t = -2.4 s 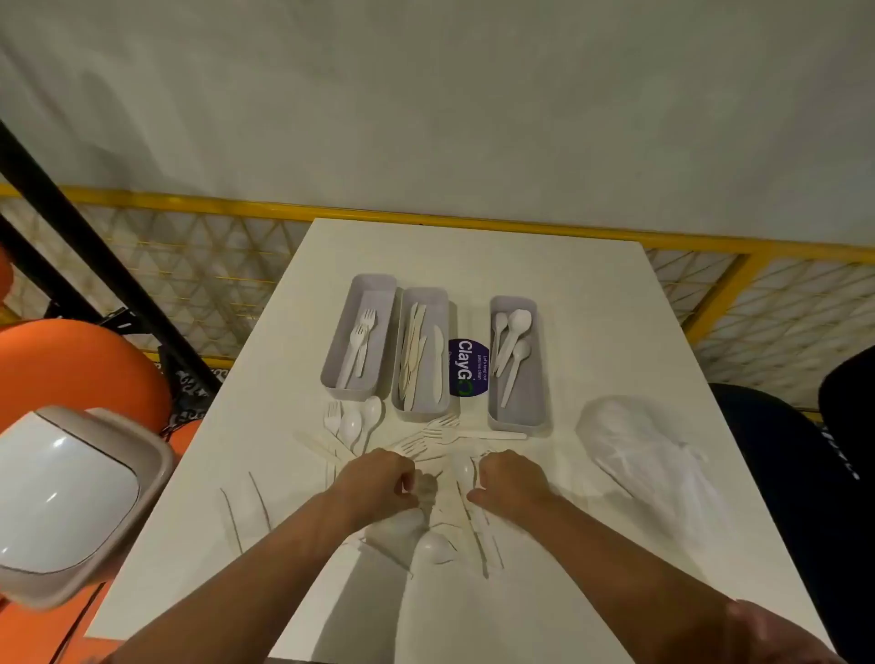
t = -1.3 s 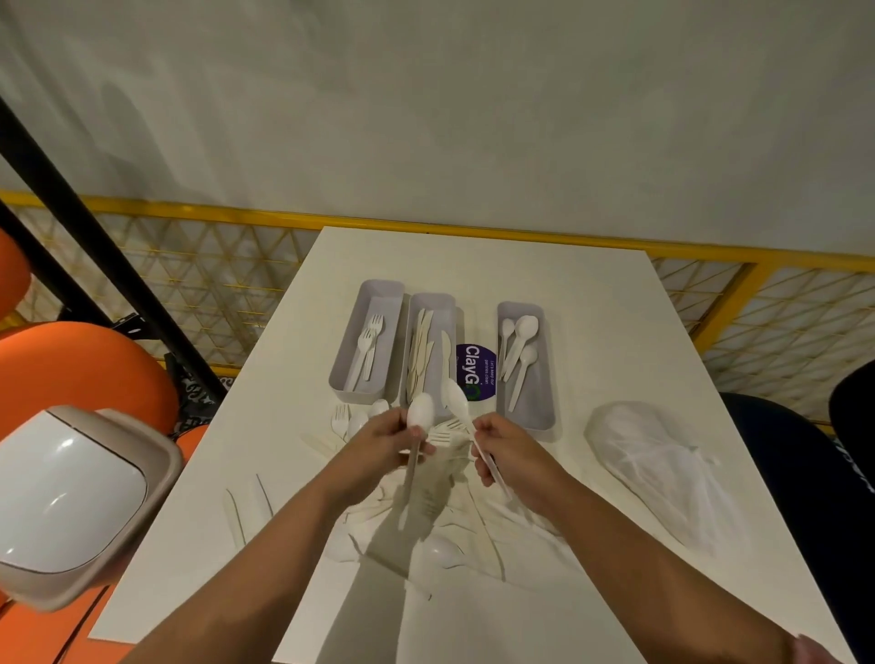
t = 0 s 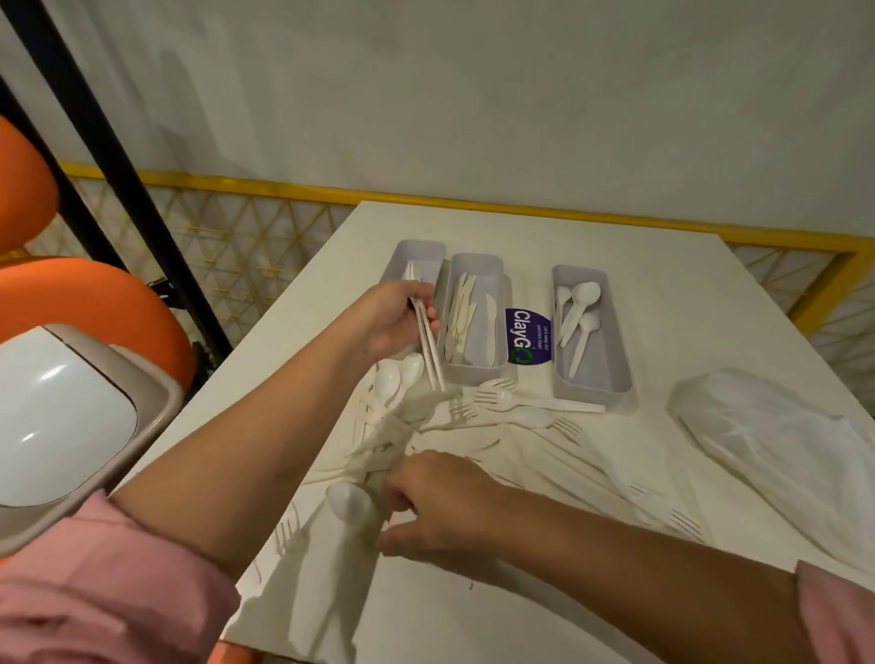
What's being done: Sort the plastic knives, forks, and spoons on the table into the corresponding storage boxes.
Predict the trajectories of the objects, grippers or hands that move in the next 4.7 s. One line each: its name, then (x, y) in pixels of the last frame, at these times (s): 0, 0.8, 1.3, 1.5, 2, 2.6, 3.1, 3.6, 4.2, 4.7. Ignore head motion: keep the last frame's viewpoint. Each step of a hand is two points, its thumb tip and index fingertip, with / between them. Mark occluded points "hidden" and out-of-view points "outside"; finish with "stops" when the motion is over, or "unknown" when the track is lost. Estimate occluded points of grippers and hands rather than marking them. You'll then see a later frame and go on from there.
white plastic spoon: (425, 335) (426, 344) (497, 348) (517, 330) (589, 297) (571, 318) (570, 319) (569, 319) hidden hidden
white plastic spoon: (390, 527) (460, 376) (503, 351) hidden hidden hidden hidden hidden hidden hidden
white plastic fork: (453, 411) (453, 411) (453, 411) (453, 411) (453, 411) (453, 411) (453, 411) (441, 410) (449, 372) (482, 353)
white plastic fork: (540, 403) (540, 403) (540, 403) (540, 403) (540, 403) (540, 403) (540, 403) (531, 404) (529, 343) (512, 340)
left hand: (429, 296)/(433, 291) (413, 281)/(432, 301) (488, 274)/(515, 292) (514, 286)/(518, 278) (561, 284)/(560, 288) (563, 351)/(562, 330) (516, 330)/(514, 330) (466, 427)/(452, 398) (489, 353)/(480, 345) (470, 298)/(478, 310)
right hand: (367, 532)/(379, 510) (442, 358)/(458, 371) (486, 322)/(504, 338) (507, 313)/(523, 321) (588, 301)/(572, 303) (578, 314)/(578, 313) (553, 315)/(547, 320) (525, 395)/(517, 377) (526, 327)/(524, 332) (512, 317)/(508, 325)

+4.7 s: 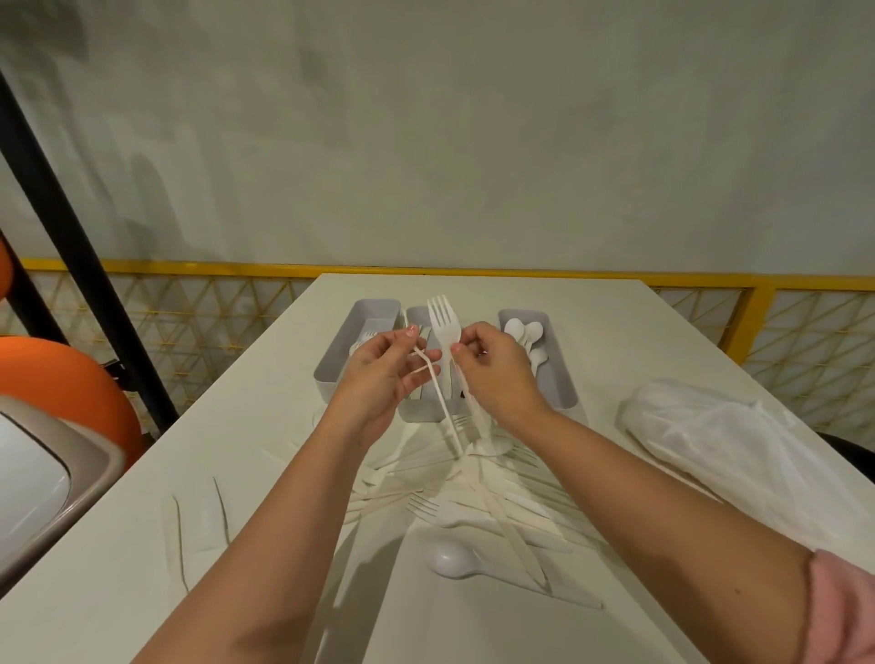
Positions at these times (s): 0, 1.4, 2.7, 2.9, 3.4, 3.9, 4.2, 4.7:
white plastic fork: (435, 383) (361, 393) (395, 351) (397, 348) (362, 342) (368, 353) stops
white plastic fork: (458, 363) (362, 393) hidden hidden hidden hidden hidden hidden
white plastic fork: (424, 444) (415, 436) (396, 351) hidden hidden hidden hidden hidden
cream plastic knife: hidden hidden hidden hidden (330, 453) (330, 453) (330, 453) (325, 476)
left hand: (415, 327)/(424, 338) (360, 344)/(376, 347) (402, 335)/(411, 355) (402, 341)/(413, 354) (367, 339)/(362, 344) (372, 351)/(360, 350) (358, 338)/(349, 337) (314, 475)/(321, 467)
right hand: (456, 342)/(452, 349) (467, 404)/(453, 401) (398, 364)/(382, 374) (399, 363)/(391, 371) (418, 383)/(412, 392) (422, 399)/(411, 409) (387, 419)/(385, 426) (368, 478)/(378, 474)

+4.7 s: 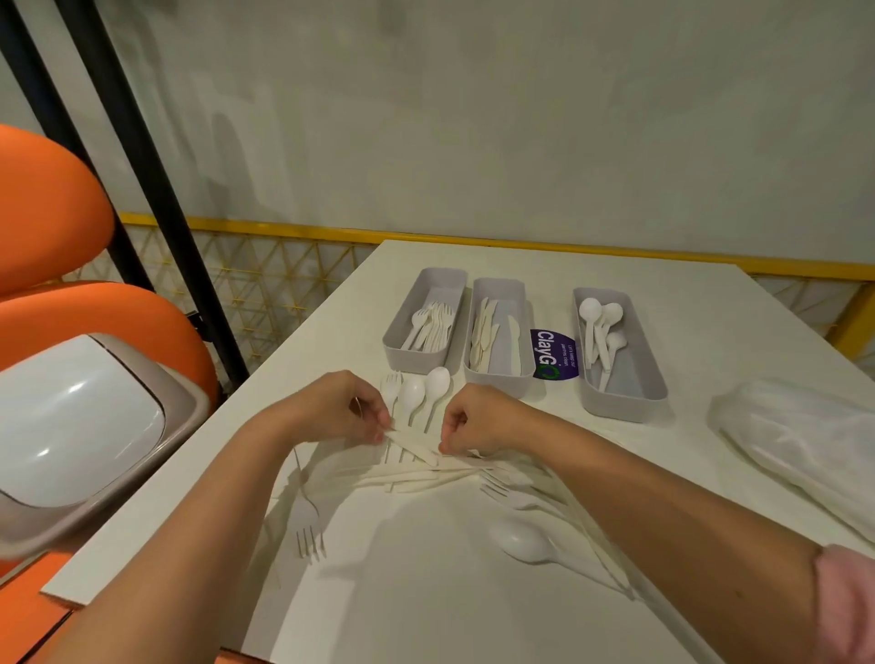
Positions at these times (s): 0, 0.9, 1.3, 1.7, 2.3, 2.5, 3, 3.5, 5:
cream plastic knife: (407, 444) (417, 428) (399, 391) (404, 401) (419, 406) (415, 387) (392, 372) (412, 360) (481, 335)
cream plastic knife: (417, 474) (417, 474) (417, 474) (404, 479) (437, 396) (430, 378) (398, 372) hidden hidden
cream plastic knife: hidden hidden hidden (377, 483) (377, 483) (377, 483) (369, 477) (429, 404) (483, 331)
left hand: (383, 439)/(391, 432) (408, 427)/(411, 427) (392, 386)/(400, 387) (408, 405)/(399, 419) (435, 384)/(440, 412) (423, 378)/(434, 403) (404, 369)/(406, 387) (426, 352)/(436, 374) (466, 361)/(472, 342)
right hand: (436, 448)/(445, 445) (447, 416)/(451, 421) (457, 409)/(460, 417) (454, 474)/(457, 455) (463, 367)/(467, 368) (472, 342)/(476, 356) (409, 463)/(411, 447) (461, 360)/(457, 369) (500, 345)/(487, 335)

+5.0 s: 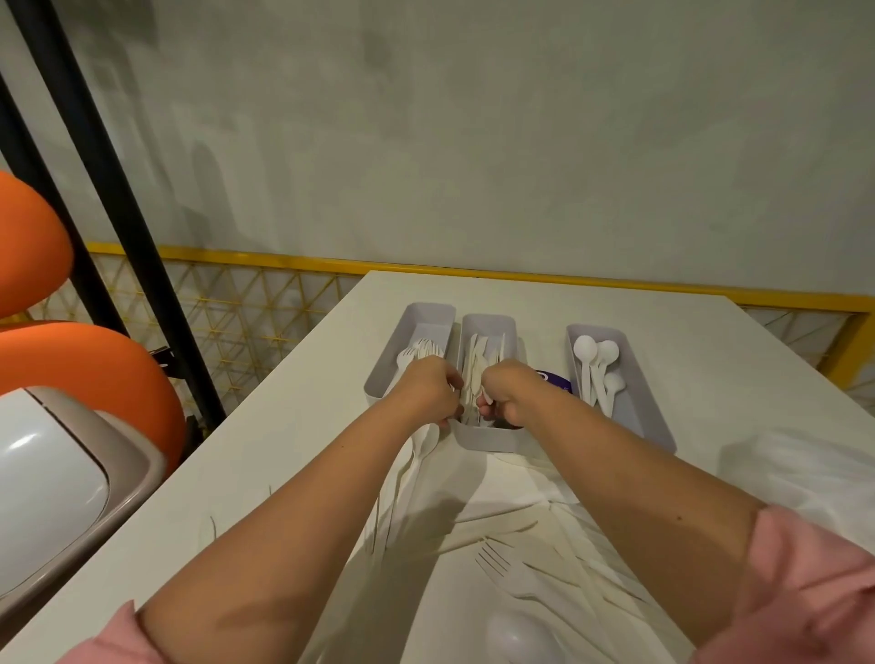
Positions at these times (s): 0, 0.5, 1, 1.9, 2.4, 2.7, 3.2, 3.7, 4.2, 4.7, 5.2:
white plastic spoon: (393, 480) (393, 480) (379, 492) (387, 424) (442, 435) (459, 459) (456, 474) (470, 476) (469, 461) (515, 446) (557, 419)
white plastic spoon: (414, 463) (414, 463) (402, 482) (415, 434) (446, 437) (462, 461) hidden hidden hidden hidden hidden
large white plastic spoon: (544, 652) (544, 652) (544, 652) (544, 652) (544, 652) (544, 652) (566, 655) (554, 626) (559, 580) (539, 434) (554, 416)
left hand: (456, 411)/(462, 388) (436, 387)/(437, 386) (400, 447)/(389, 435) (369, 386)/(370, 389) (409, 369)/(436, 384) (440, 422)/(463, 418) (449, 429)/(459, 415) (464, 428)/(477, 420) (450, 373)/(472, 400) (484, 357)/(522, 379) (549, 360)/(561, 372)
right hand: (493, 391)/(478, 379) (464, 377)/(458, 366) (401, 472)/(407, 462) (408, 437)/(414, 422) (440, 434)/(440, 427) (460, 466)/(474, 479) outside/(504, 579) (539, 613)/(524, 593) (543, 582)/(515, 571) (535, 425)/(536, 396) (549, 389)/(551, 397)

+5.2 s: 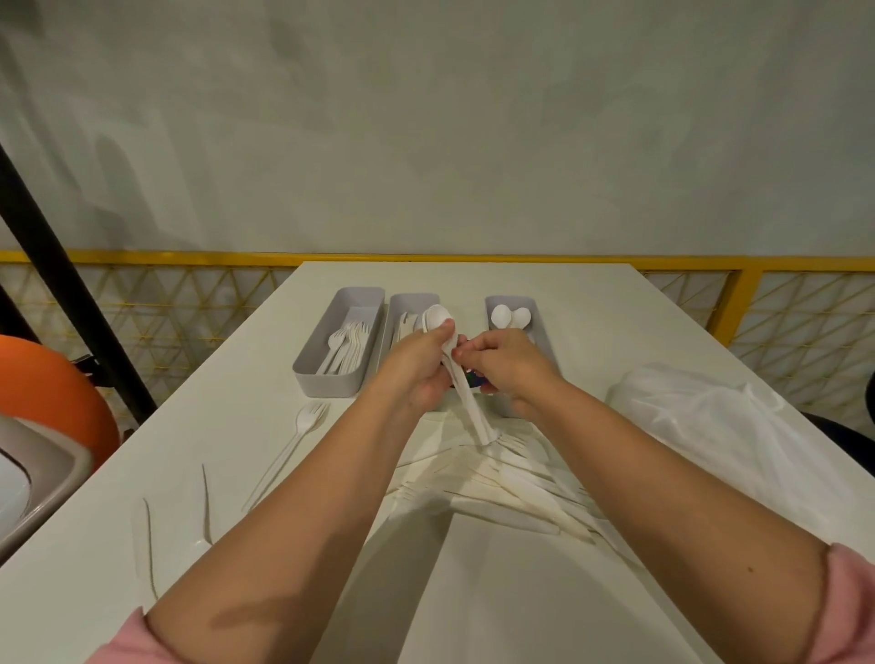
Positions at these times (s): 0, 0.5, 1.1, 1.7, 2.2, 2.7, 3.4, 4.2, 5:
white plastic spoon: (458, 372) (475, 325) (504, 344) (512, 346) (518, 346) (518, 346) (518, 346) hidden hidden
cream plastic knife: hidden (417, 466) hidden hidden hidden (399, 481) (386, 484) (399, 391) (421, 422)
cream plastic knife: (526, 496) (526, 496) (526, 496) (526, 496) (526, 496) (534, 500) (535, 503) (488, 427) (429, 416)
left hand: (453, 324)/(465, 334) (437, 288)/(456, 304) (505, 377)/(497, 350) (506, 371)/(503, 345) (471, 408)/(473, 405) (440, 464)/(432, 450) (420, 480)/(407, 469) (408, 383)/(413, 398) (430, 364)/(458, 386)
right hand: (452, 349)/(454, 355) (481, 335)/(467, 340) (523, 342)/(524, 334) (514, 344)/(514, 336) (492, 393)/(497, 397) (477, 488)/(486, 465) (484, 496)/(493, 478) (465, 420)/(472, 408) (449, 402)/(453, 417)

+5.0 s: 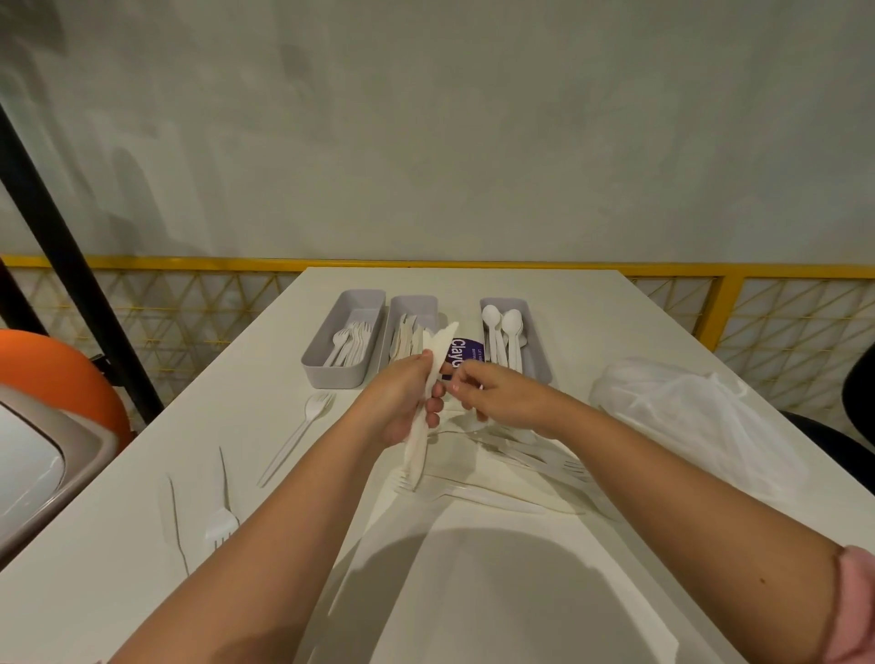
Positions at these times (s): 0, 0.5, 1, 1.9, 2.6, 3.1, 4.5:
cream plastic knife: (421, 404) (403, 394) (400, 396) (420, 387) (418, 342) (415, 333) (401, 361)
cream plastic knife: (503, 485) (493, 485) (485, 486) (439, 372) (422, 344) hidden hidden
left hand: (429, 353)/(454, 372) (403, 334)/(429, 363) (401, 338)/(425, 365) (421, 338)/(458, 360) (415, 310)/(432, 319) (409, 301)/(419, 320) (346, 356)/(344, 343)
right hand: (446, 386)/(450, 400) (467, 476)/(470, 467) (472, 483)/(480, 472) (432, 345)/(428, 350) (415, 333)/(411, 331) (408, 331)/(397, 337) (377, 329)/(368, 319)

